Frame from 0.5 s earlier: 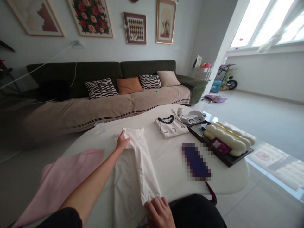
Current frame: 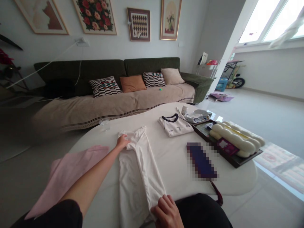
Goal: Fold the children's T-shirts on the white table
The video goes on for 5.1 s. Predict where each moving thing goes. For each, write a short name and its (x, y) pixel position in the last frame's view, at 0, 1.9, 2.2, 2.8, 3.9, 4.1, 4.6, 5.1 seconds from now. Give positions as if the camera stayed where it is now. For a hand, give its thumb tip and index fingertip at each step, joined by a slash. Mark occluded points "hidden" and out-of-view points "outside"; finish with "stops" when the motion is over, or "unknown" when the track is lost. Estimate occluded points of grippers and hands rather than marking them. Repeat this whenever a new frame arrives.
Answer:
white T-shirt with pink rainbow print: (139, 176) (137, 172) (134, 176) (118, 222) (126, 187) (131, 186) (130, 199) (119, 201)
left hand: (129, 142)/(128, 136) outside/(138, 215) outside/(136, 218) outside (122, 169)/(124, 158) (130, 174)/(130, 161) (123, 186)/(124, 173) (99, 183)/(108, 173)
right hand: (154, 215)/(153, 216) (152, 208)/(153, 186) (162, 227)/(144, 204) outside (131, 169)/(130, 158) (131, 174)/(132, 161) outside/(118, 194) (121, 223)/(113, 204)

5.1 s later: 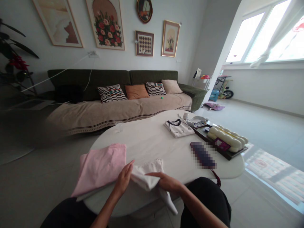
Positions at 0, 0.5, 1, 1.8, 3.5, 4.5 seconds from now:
white T-shirt with pink rainbow print: (150, 177) (161, 157) (165, 151) (159, 138) (184, 119) (174, 126)
pink T-shirt with colorful print: (101, 167) (101, 167) (101, 167) (101, 167) (101, 167) (108, 169)
left hand: (132, 166)/(135, 161) (138, 174)/(137, 166) (143, 166)/(145, 160) (150, 160)/(151, 157) (177, 129)/(173, 128) (107, 154)/(110, 149)
right hand: (156, 188)/(147, 178) (171, 164)/(170, 163) (156, 175)/(158, 161) (175, 148)/(178, 145) (191, 123)/(192, 120) (153, 185)/(149, 173)

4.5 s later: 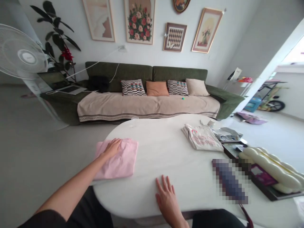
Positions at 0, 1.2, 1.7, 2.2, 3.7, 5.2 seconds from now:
pink T-shirt with colorful print: (118, 160) (135, 177) (144, 179) (160, 131) (157, 160) (157, 161)
right hand: (160, 195)/(157, 179) (189, 204)/(184, 208) unknown

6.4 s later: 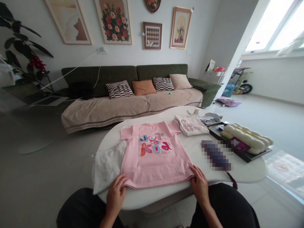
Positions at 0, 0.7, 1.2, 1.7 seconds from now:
pink T-shirt with colorful print: (155, 155) (162, 164) stops
left hand: (123, 187)/(128, 179) (129, 215)/(138, 211) (129, 154)/(130, 148) (125, 143)/(124, 145)
right hand: (193, 177)/(190, 167) (214, 176)/(207, 171) (143, 192)/(144, 175) (143, 194)/(144, 175)

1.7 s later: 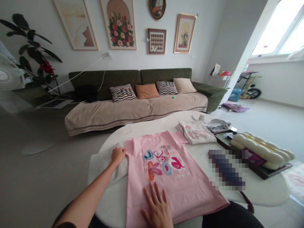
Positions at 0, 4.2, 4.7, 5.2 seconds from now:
left hand: (126, 150)/(124, 152) (145, 138)/(145, 138) (147, 138)/(145, 133) (144, 140)/(142, 135)

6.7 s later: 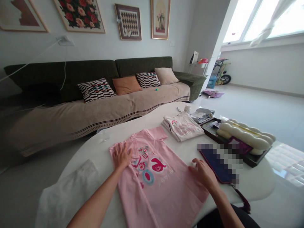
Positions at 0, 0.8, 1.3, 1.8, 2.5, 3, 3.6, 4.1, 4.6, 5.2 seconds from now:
pink T-shirt with colorful print: (154, 177) (159, 183) (155, 193) (153, 192) (149, 180) (147, 182) (150, 179) (149, 182) (149, 187) (144, 205)
left hand: (131, 150)/(125, 144) (161, 139)/(158, 137) (134, 143)/(137, 142) (129, 146)/(125, 143) (143, 130)/(141, 131) (142, 131)/(141, 131) (149, 138)/(145, 132) (153, 141)/(148, 133) outside/(161, 218) outside
right hand: (190, 167)/(191, 162) (199, 181)/(198, 182) outside/(176, 216) outside/(190, 227) (182, 214)/(178, 211) unknown

